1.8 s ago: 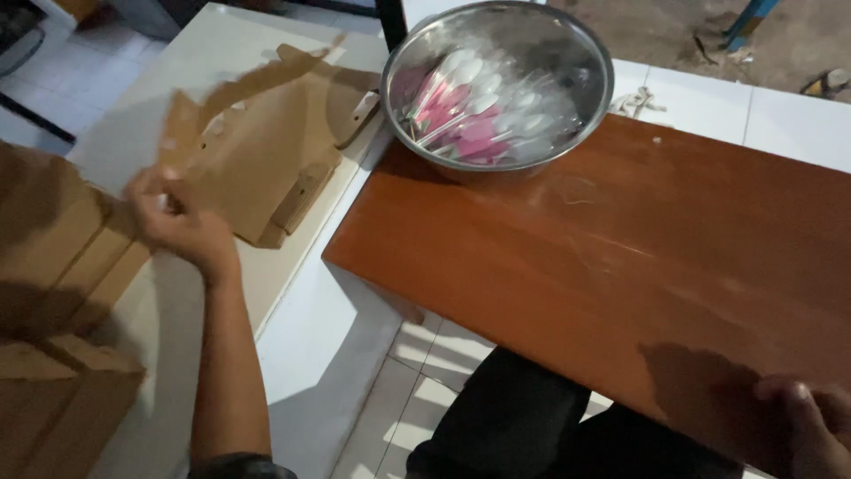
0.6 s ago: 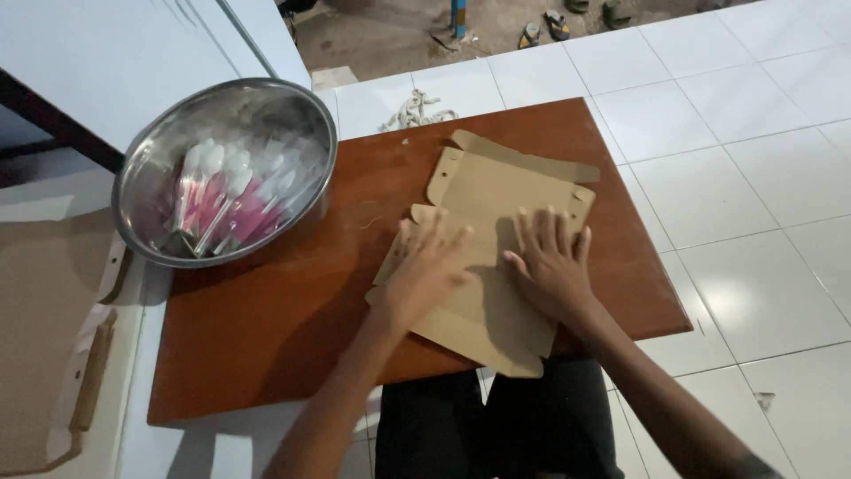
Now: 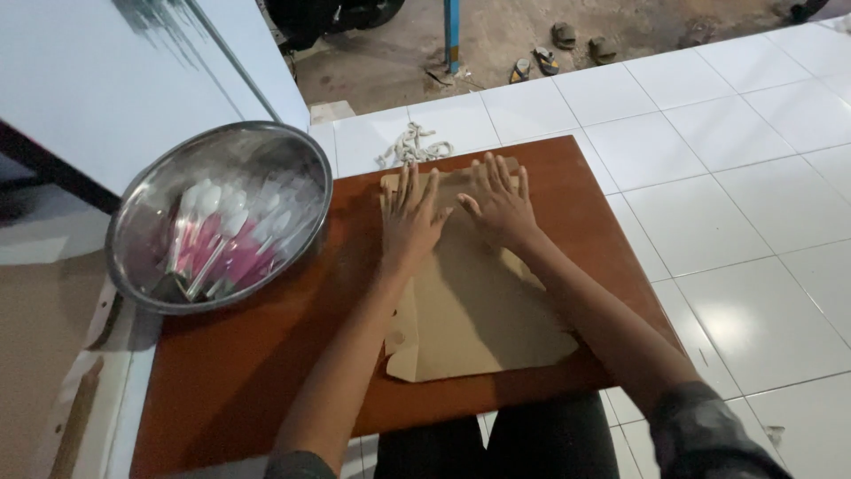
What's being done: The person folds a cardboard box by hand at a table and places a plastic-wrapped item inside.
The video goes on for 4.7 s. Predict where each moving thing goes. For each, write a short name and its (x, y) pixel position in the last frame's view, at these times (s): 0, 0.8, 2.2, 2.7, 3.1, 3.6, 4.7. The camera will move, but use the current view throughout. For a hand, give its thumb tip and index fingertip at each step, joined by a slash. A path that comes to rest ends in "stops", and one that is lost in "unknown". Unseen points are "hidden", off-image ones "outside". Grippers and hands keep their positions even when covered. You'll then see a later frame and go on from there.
brown die-cut cardboard box blank: (472, 277) (464, 289) (454, 295) (457, 293) (458, 295) (466, 307) (454, 304)
left hand: (451, 207)/(435, 170) (447, 328)/(440, 297) (409, 378)/(405, 365) (404, 368)/(402, 347) (413, 382)/(416, 343) (541, 413)/(522, 360) (440, 412)/(416, 359)
right hand: (456, 195)/(474, 166) (496, 289)/(492, 244) (514, 367)/(478, 340) (455, 413)/(446, 367) (527, 396)/(527, 362) (551, 413)/(536, 376) (521, 415)/(517, 356)

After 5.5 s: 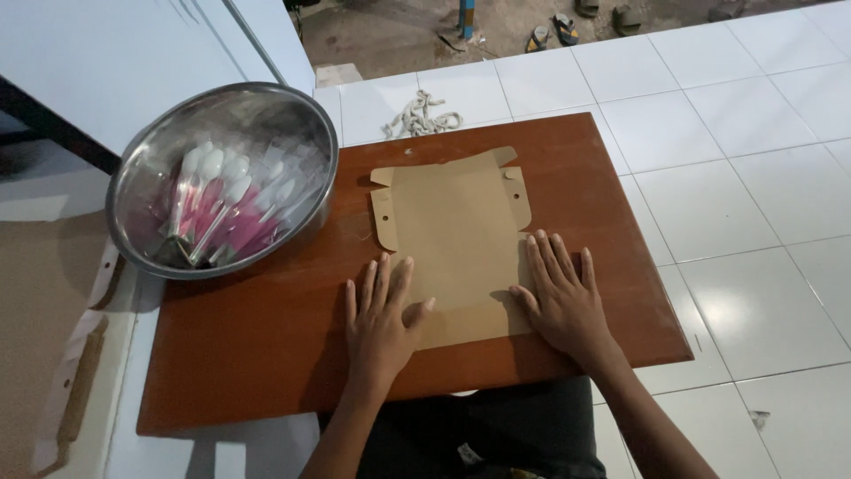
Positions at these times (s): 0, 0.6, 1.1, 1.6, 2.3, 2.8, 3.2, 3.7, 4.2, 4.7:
brown die-cut cardboard box blank: (456, 253) (452, 271) (455, 279) (454, 273) (449, 256) (446, 245) (446, 235) (447, 229) (449, 230) (456, 230)
left hand: (434, 303)/(409, 261) (462, 385)/(449, 302) (449, 405)/(455, 331) (429, 363)/(441, 337) (400, 320)/(405, 310) (398, 288)/(385, 284) (439, 283)/(418, 240) (455, 263)/(441, 223) (447, 262)/(428, 223) (459, 255)/(435, 224)
right hand: (509, 290)/(529, 243) (516, 302)/(528, 253) (518, 313)/(528, 263) (513, 358)/(491, 325) (532, 296)/(563, 243) (519, 235)/(550, 184) (505, 239)/(503, 213) (486, 244)/(494, 214) (457, 264)/(453, 221) (495, 251)/(501, 212)

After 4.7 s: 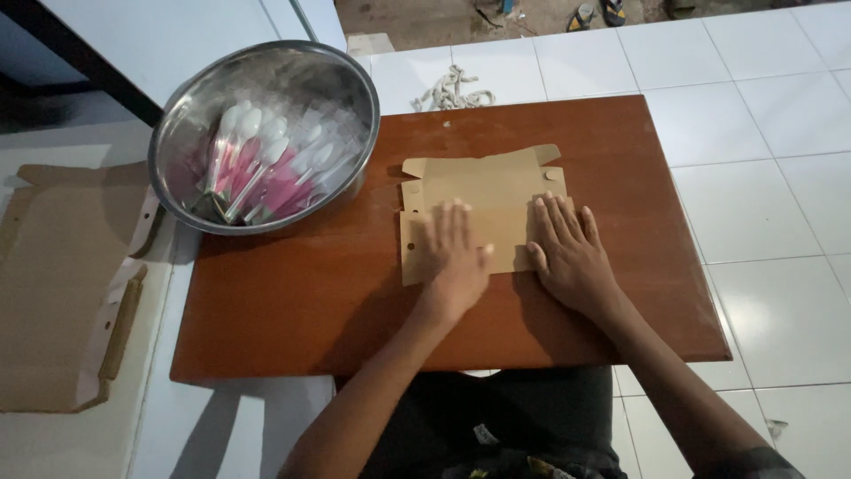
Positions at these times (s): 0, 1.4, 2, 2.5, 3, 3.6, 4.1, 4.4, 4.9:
left hand: (490, 245)/(467, 211) (427, 243)/(420, 206) (443, 247)/(432, 210) (543, 241)/(539, 202) (442, 227)/(439, 194) (449, 229)/(439, 196) (403, 197)/(420, 180) (367, 186)/(405, 181) (400, 190)/(417, 191)
right hand: (528, 245)/(538, 204) (431, 261)/(420, 217) (550, 249)/(550, 208) (554, 245)/(555, 204) (551, 251)/(550, 208) (545, 254)/(553, 205) (533, 261)/(548, 197) (529, 255)/(535, 198) (535, 272)/(536, 264)

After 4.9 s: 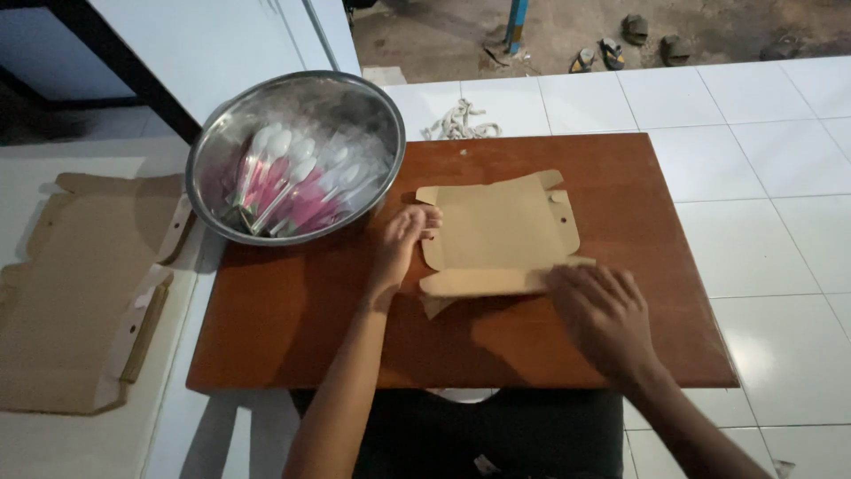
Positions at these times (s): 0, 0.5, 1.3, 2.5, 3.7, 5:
brown die-cut cardboard box blank: (497, 245) (507, 269) (509, 269) (506, 277) (513, 278) (517, 255)
left hand: (420, 209)/(435, 211) (459, 227)/(468, 205) (462, 208)/(442, 157) (445, 192)/(450, 184) (538, 213)/(517, 178) (474, 174)/(468, 181)
right hand: (550, 291)/(550, 283) (542, 358)/(551, 358) (520, 315)/(519, 305) (442, 219)/(448, 184) (526, 203)/(535, 176) (583, 170)/(572, 168)

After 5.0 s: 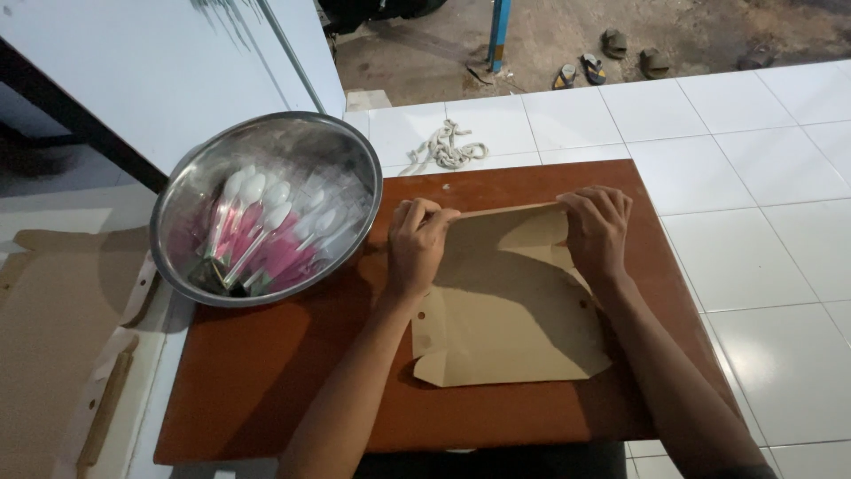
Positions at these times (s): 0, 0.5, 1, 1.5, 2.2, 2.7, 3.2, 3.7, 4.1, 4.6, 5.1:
brown die-cut cardboard box blank: (505, 293) (511, 292) (513, 303) (512, 299) (513, 281) (515, 280) (517, 280) (511, 286) (508, 286) (505, 283) (515, 281)
left hand: (456, 213)/(451, 220) (458, 217)/(457, 226) (457, 258)/(476, 228) (470, 285)/(480, 259) (501, 274)/(481, 226) (492, 269)/(482, 227) (491, 266)/(481, 229) (521, 262)/(519, 231) (463, 255)/(458, 225) stops
right hand: (567, 203)/(556, 201) (567, 207)/(561, 212) (565, 241)/(555, 241) (559, 277)/(558, 271) (564, 278)/(554, 277) (480, 260)/(483, 221) (538, 247)/(550, 214) (529, 251)/(541, 219) (511, 259)/(517, 223) (530, 265)/(531, 226) (463, 268)/(463, 228)

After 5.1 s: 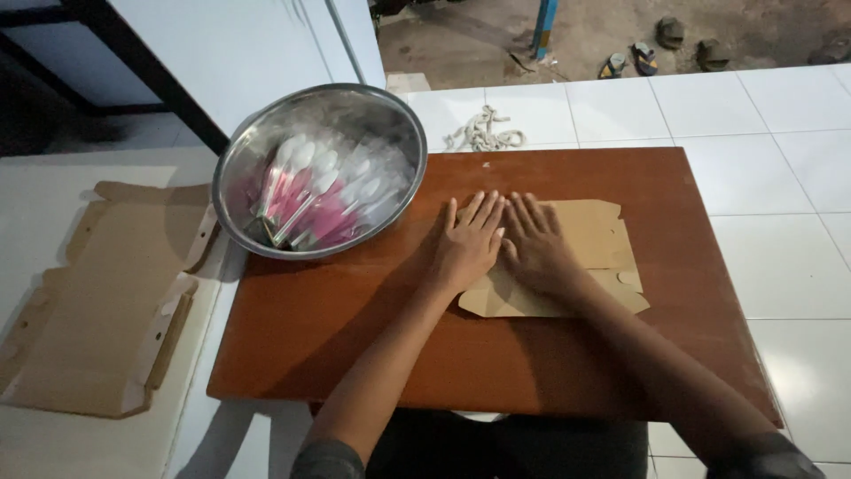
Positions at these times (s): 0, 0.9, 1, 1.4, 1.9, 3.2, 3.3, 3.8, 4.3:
brown die-cut cardboard box blank: (552, 259) (550, 262) (549, 264) (542, 269) (556, 282) (574, 263) (578, 261) (554, 230) (553, 229)
left hand: (503, 230)/(505, 200) (499, 234)/(501, 203) (498, 235)/(503, 203) (506, 250)/(497, 208) (475, 240)/(488, 232) (502, 320)/(483, 286) (487, 342)/(493, 279) (499, 303)/(504, 272) (525, 289)/(522, 255)
right hand: (500, 243)/(504, 203) (512, 250)/(525, 206) (506, 247)/(517, 205) (524, 286)/(515, 216) (546, 237)/(560, 196) (545, 255)/(552, 208) (536, 292)/(542, 231) (524, 269)/(524, 228) (516, 289)/(517, 239)

